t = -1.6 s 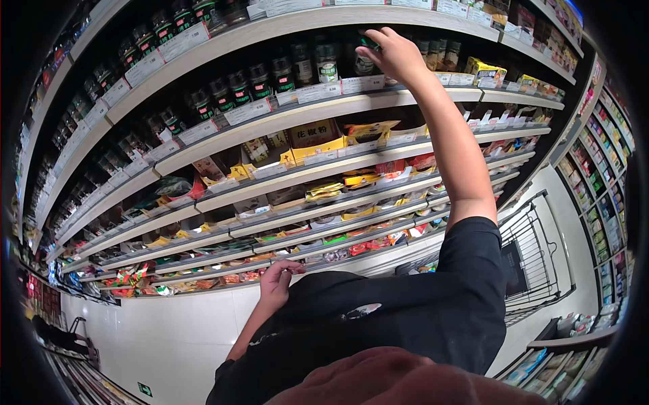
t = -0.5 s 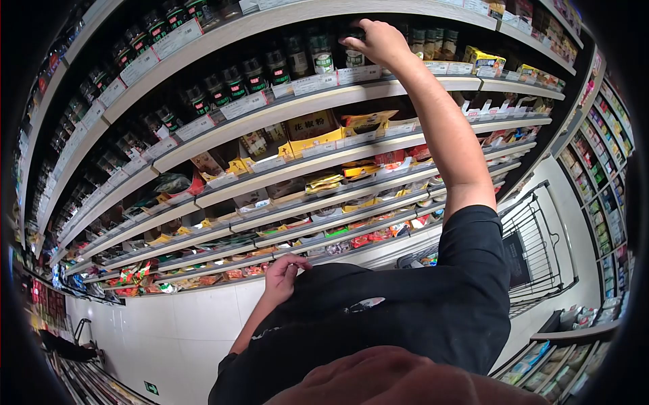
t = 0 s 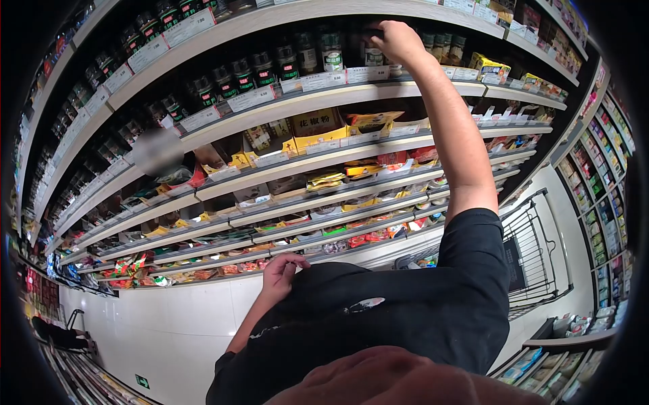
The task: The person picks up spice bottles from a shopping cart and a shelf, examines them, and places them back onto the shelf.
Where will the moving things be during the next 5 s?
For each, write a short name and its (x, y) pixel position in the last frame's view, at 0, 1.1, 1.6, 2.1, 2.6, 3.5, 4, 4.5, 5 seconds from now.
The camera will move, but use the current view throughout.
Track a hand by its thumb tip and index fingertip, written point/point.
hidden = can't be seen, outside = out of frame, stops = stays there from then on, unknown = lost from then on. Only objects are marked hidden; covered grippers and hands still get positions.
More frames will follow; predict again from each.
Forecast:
spice bottle with teal cap and green label: hidden hidden hidden hidden (442, 311) (452, 306) (457, 302) (371, 282) (258, 288)
spice bottle with black cap and black label: hidden hidden hidden hidden hidden hidden (453, 288) (356, 261) (212, 265)
left hand: (294, 264)/(303, 260) (239, 271)/(254, 274) (272, 277)/(283, 278) (346, 264)/(350, 263) (362, 259)/(365, 262) (355, 252)/(363, 260) (329, 256)/(344, 262) (295, 271)/(297, 259) (221, 279)/(215, 251)
right hand: (371, 38)/(375, 27) (449, 283)/(456, 287) (439, 317)/(442, 322) (430, 314)/(442, 303) (436, 314)/(447, 304) (435, 296)/(439, 296) (460, 278)/(462, 285) (373, 246)/(369, 254) (246, 259)/(239, 266)

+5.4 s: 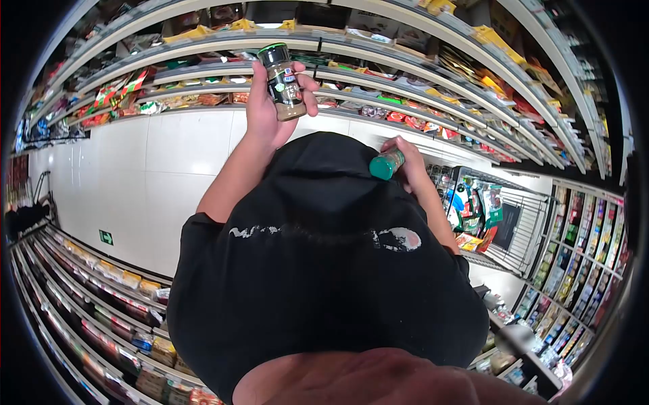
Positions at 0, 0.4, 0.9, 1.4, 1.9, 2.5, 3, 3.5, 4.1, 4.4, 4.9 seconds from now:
spice bottle with teal cap and green label: (388, 162) (376, 161) (420, 113) (429, 106) (477, 122) (454, 103) (373, 99) (376, 106) (448, 125) (477, 139) (496, 147)
spice bottle with black cap and black label: (283, 83) (268, 90) (302, 114) (348, 118) (430, 116) (407, 112) (336, 109) (332, 105) (417, 114) (450, 124) (472, 134)
left hand: (250, 64)/(301, 67) (238, 69)/(287, 76) (325, 128)/(322, 113) (373, 138)/(363, 125) (447, 127)/(444, 121) (428, 132)/(425, 120) (361, 121)/(350, 111) (357, 126)/(348, 114) (429, 136)/(426, 123) (457, 145)/(456, 130) (477, 150)/(476, 137)
right hand: (398, 137)/(384, 145) (375, 184)/(375, 164) (431, 113)/(407, 96) (434, 122)/(409, 92) (492, 119)/(464, 115) (468, 101)/(441, 89) (386, 95)/(362, 81) (387, 105)/(382, 97) (458, 135)/(460, 120) (495, 145)/(497, 129) (504, 147)/(503, 129)

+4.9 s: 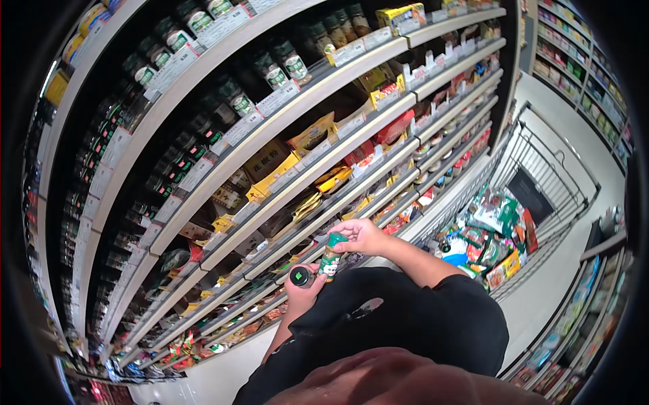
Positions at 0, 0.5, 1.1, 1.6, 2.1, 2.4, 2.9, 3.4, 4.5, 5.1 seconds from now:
spice bottle with teal cap and green label: (332, 256) (325, 223) (300, 93) (319, 94) (299, 70) (271, 79) (231, 157) (156, 274) (125, 287) (114, 272)
spice bottle with black cap and black label: (301, 277) (287, 294) (250, 309) (226, 329) (237, 339) (245, 352) (227, 357) (204, 382) (197, 395) outside
left hand: (325, 276)/(312, 271) (307, 287)/(296, 286) (233, 310)/(249, 299) (218, 326)/(218, 320) (224, 341)/(231, 331) (233, 353)/(241, 346) (222, 362)/(218, 346) (196, 386)/(199, 371) (195, 398)/(196, 385) outside/(208, 404)
right hand: (335, 248)/(328, 233) (330, 205)/(323, 197) (322, 98)/(327, 63) (348, 87)/(338, 41) (319, 49)/(312, 27) (283, 54)/(275, 41) (212, 125)/(206, 104) (123, 270)/(119, 231) (105, 284)/(101, 264) (101, 273)/(103, 254)

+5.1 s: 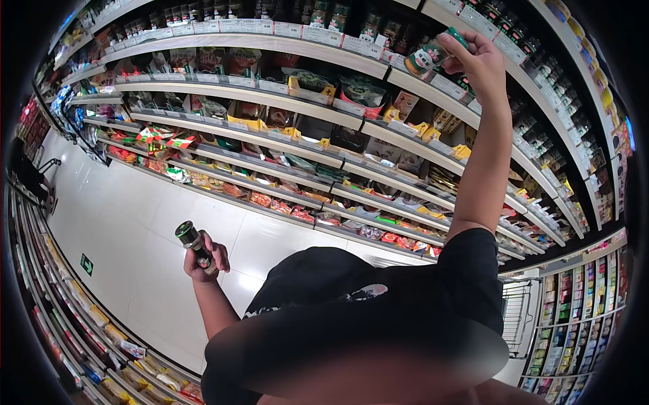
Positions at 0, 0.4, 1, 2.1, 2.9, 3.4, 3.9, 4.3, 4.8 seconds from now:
spice bottle with teal cap and green label: (434, 53) (429, 39) (445, 24) (408, 14) (355, 15) (356, 18) (355, 20) (353, 23) (360, 25)
spice bottle with black cap and black label: (197, 248) (192, 249) (187, 249) (188, 254) (190, 259) (193, 258) (200, 262) (206, 264) (213, 257)
left hand: (187, 249)/(208, 247) (182, 252)/(203, 248) (177, 251)/(198, 248) (180, 256)/(200, 254) (181, 260)/(200, 259) (186, 262)/(204, 259) (192, 264)/(211, 261) (197, 266)/(217, 263) (206, 256)/(223, 250)
right hand: (445, 38)/(449, 37) (437, 26)/(444, 25) (454, 16)/(461, 14) outside/(419, 0) (351, 8)/outside (352, 15)/outside (349, 20)/(364, 7) (352, 13)/(362, 8) (309, 47)/(317, 24)

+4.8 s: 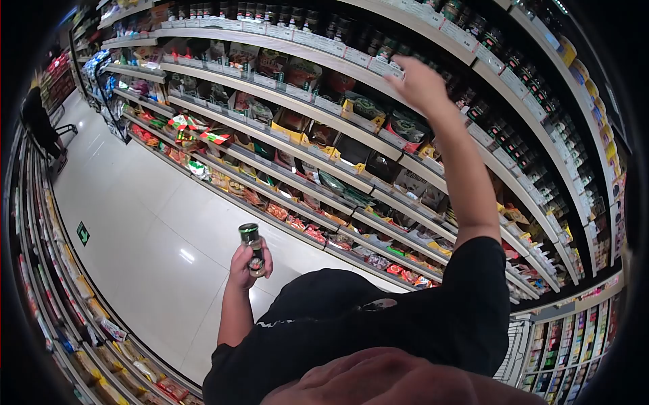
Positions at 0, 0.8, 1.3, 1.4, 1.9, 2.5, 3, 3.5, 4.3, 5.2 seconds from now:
spice bottle with black cap and black label: (253, 250) (333, 224) (329, 213) (328, 213) (334, 203) (334, 187) (316, 161) (341, 126) (328, 28) (320, 23)
left hand: (248, 248)/(264, 246) (326, 254)/(339, 230) (318, 248)/(312, 203) (315, 247)/(311, 203) (313, 234)/(315, 197) (321, 207)/(329, 193) (301, 180)/(308, 167) (315, 162)/(324, 152) (288, 134)/(300, 131) (263, 124)/(272, 125)
right hand: (386, 79)/(394, 61) (330, 184)/(325, 184) (340, 167)/(326, 179) (342, 166)/(327, 177) (352, 156)/(339, 161) (337, 171)/(337, 156) (325, 156)/(320, 137) (350, 126)/(349, 106) (341, 22)/(351, 15) (320, 19)/(331, 13)

